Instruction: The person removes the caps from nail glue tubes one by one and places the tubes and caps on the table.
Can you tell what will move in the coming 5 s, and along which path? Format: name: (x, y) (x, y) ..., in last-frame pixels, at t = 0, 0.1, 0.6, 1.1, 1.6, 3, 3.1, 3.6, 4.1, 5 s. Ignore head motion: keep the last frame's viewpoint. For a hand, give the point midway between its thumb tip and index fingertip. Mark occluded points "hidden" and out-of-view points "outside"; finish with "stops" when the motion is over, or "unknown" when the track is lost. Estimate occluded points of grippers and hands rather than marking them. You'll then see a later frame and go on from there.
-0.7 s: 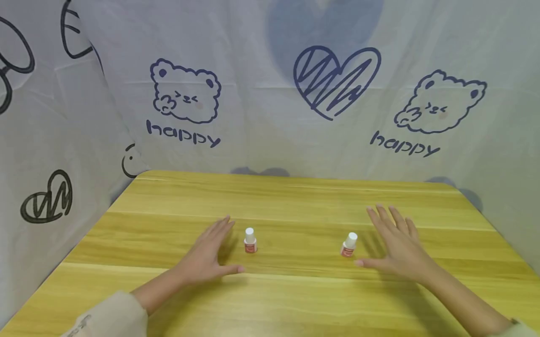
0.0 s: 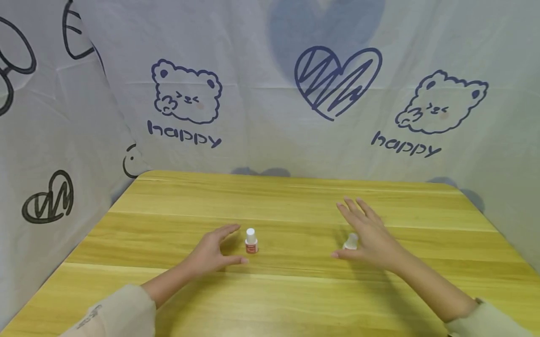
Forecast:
right hand: (329, 225) (325, 225) (306, 222) (289, 225) (272, 228) (248, 230) stops

